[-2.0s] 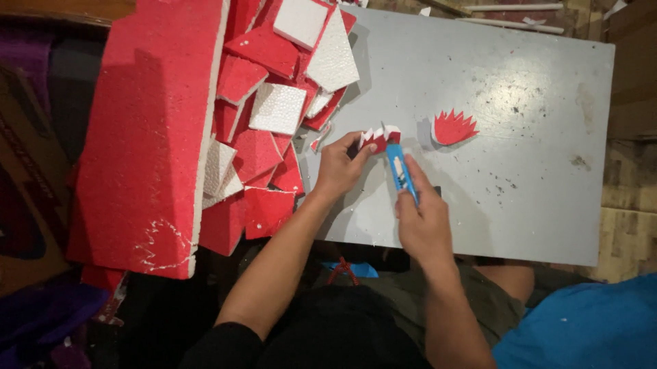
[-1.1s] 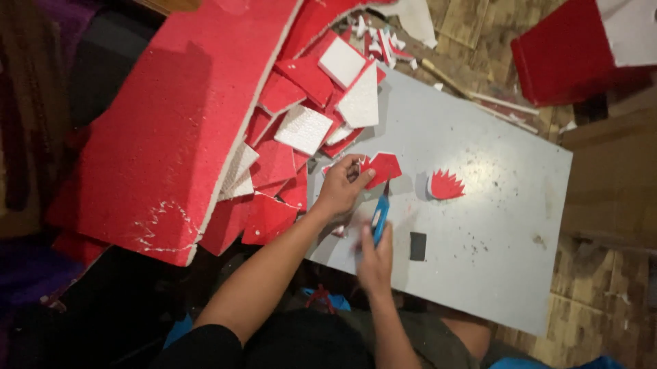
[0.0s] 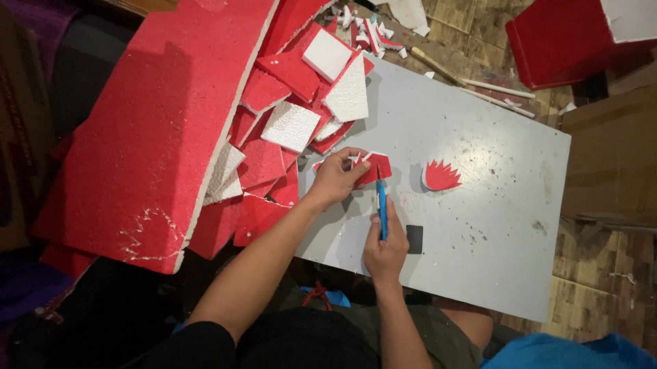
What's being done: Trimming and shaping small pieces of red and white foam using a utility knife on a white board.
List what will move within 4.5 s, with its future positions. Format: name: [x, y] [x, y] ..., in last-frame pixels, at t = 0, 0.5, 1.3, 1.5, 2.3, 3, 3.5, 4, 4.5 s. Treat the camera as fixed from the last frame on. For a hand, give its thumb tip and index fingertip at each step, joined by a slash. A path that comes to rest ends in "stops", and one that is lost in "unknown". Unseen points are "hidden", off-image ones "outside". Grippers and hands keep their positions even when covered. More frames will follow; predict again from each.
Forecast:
blue utility knife: [382, 203] [378, 204] [379, 199] [381, 197] [385, 198] [385, 193] [387, 204] [397, 203] [394, 202]
left hand: [367, 165]/[366, 157] [369, 161]/[367, 159] [367, 179]/[367, 167] [366, 181]/[366, 168] [369, 177]/[364, 167] [368, 179]/[365, 168] [367, 174]/[362, 165] stops
right hand: [381, 217]/[389, 196] [379, 217]/[385, 196] [379, 227]/[385, 197] [381, 222]/[388, 192] [387, 225]/[389, 196] [389, 212]/[389, 188] [393, 234]/[392, 206] [398, 227]/[404, 200] [394, 226]/[402, 199]

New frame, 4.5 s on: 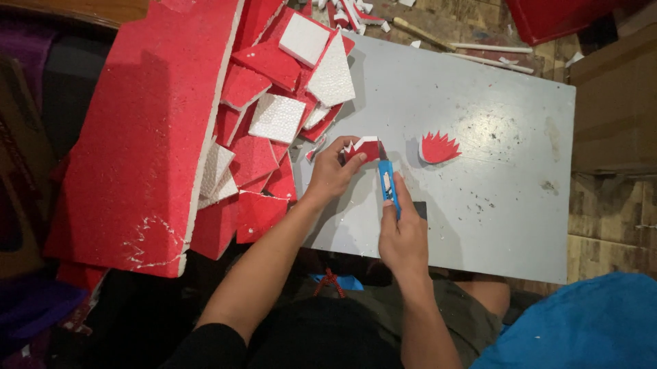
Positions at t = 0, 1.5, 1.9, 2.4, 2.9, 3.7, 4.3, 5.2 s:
blue utility knife: [388, 183] [380, 173] [380, 178] [382, 175] [380, 175] [376, 170] [374, 170] [403, 192]
right hand: [390, 207]/[397, 179] [385, 193]/[386, 165] [385, 202]/[386, 172] [387, 197]/[388, 168] [385, 196]/[385, 169] [382, 190]/[380, 164] [381, 189]/[379, 162] [404, 210]/[415, 184]

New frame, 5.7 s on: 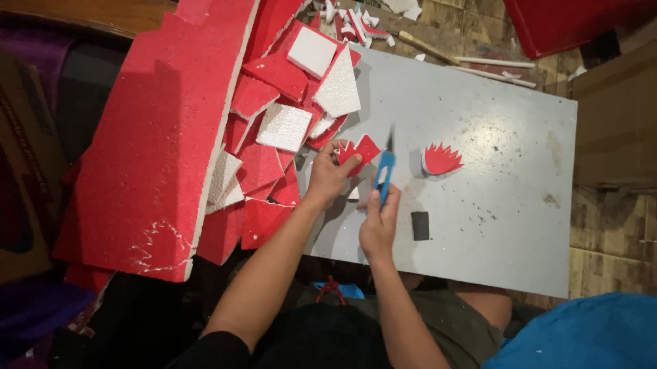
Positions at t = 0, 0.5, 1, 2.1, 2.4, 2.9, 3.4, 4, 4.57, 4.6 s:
blue utility knife: [384, 173] [391, 191] [378, 189] [380, 189] [380, 183] [382, 187] [381, 185] [410, 191] [393, 193] [393, 194]
left hand: [360, 157]/[349, 145] [362, 158]/[353, 144] [367, 156]/[356, 148] [366, 166]/[361, 152] [367, 169]/[363, 155] [367, 166]/[361, 154] [369, 168]/[363, 156] [368, 164]/[358, 152] [370, 171]/[365, 156] [371, 172]/[365, 156]
right hand: [378, 190]/[376, 185] [391, 207]/[401, 189] [381, 207]/[386, 186] [381, 218]/[388, 188] [384, 210]/[388, 179] [387, 213]/[387, 182] [387, 212]/[387, 181] [414, 212]/[418, 183] [394, 215]/[401, 183] [394, 215]/[401, 183]

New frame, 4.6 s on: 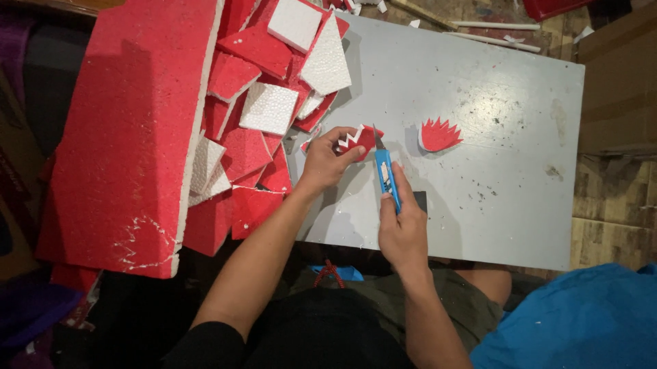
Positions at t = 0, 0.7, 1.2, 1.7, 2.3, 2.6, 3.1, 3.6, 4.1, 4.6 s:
blue utility knife: [386, 175] [393, 178] [386, 167] [385, 172] [385, 172] [383, 175] [390, 196] [413, 126] [409, 158] [412, 165]
small red foam piece with zigzag edge: [360, 140] [365, 147] [363, 146] [363, 147] [365, 146] [365, 145] [366, 144] [347, 156] [352, 147] [361, 148]
left hand: [363, 152]/[357, 135] [365, 157]/[364, 141] [366, 155]/[364, 140] [365, 156]/[364, 141] [368, 156]/[365, 133] [366, 154]/[350, 132] [367, 153]/[350, 130] [339, 153]/[338, 135] [343, 148]/[344, 124] [357, 149]/[358, 128]
right hand: [387, 198]/[394, 163] [397, 202]/[400, 171] [391, 193]/[392, 162] [391, 195]/[391, 165] [390, 193]/[391, 163] [389, 201]/[391, 170] [397, 219]/[401, 186] [393, 137]/[390, 131] [395, 171]/[392, 171] [395, 177]/[391, 177]

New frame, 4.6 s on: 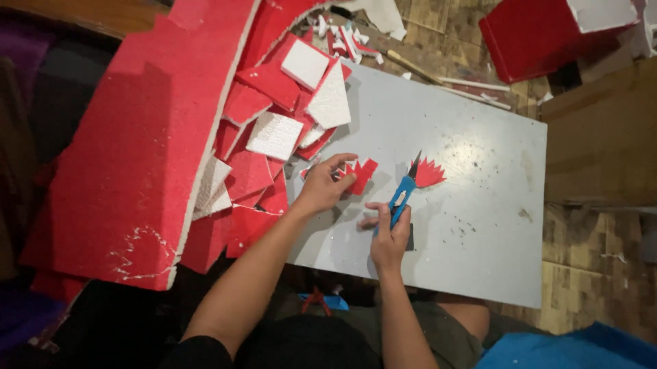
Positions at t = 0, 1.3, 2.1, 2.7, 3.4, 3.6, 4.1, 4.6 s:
blue utility knife: [402, 195] [376, 196] [376, 184] [373, 203] [378, 205] [376, 199] [380, 209] [397, 219]
left hand: [352, 178]/[355, 158] [364, 170]/[358, 159] [365, 177]/[363, 164] [365, 189]/[361, 177] stops
right hand: [387, 204]/[383, 204] [377, 216]/[382, 193] [381, 216]/[380, 186] [375, 231]/[379, 200] [380, 239]/[382, 205] [379, 233]/[381, 200] [387, 242]/[385, 207] [398, 241]/[401, 215]

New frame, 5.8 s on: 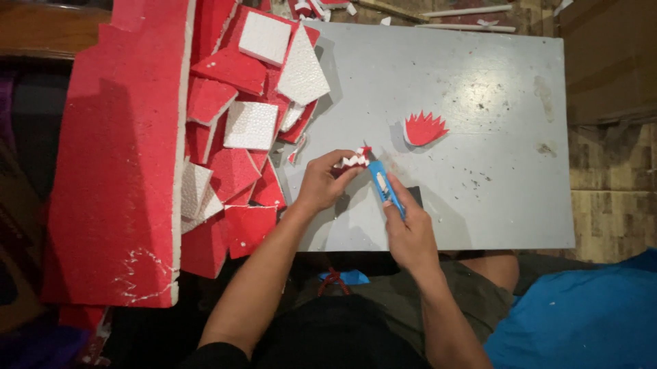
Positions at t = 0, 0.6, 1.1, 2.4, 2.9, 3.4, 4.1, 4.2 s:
blue utility knife: [382, 182] [379, 191] [384, 200] [378, 205] [468, 196] [375, 186] [368, 186] [368, 187]
small red foam piece with zigzag edge: [351, 162] [347, 161] [351, 168] [348, 182] [368, 255] [346, 153] stops
left hand: [360, 170]/[357, 156] [355, 165]/[350, 143] [359, 174]/[353, 153] [364, 171]/[360, 162] [385, 262]/[382, 242] [354, 162]/[349, 139] [351, 163]/[346, 144] [349, 161]/[343, 144]
right hand: [389, 211]/[388, 182] [382, 215]/[383, 186] [391, 224]/[396, 192] [382, 232]/[389, 204] [462, 227]/[481, 201] [375, 213]/[385, 181] [371, 213]/[376, 183] [372, 214]/[377, 184]

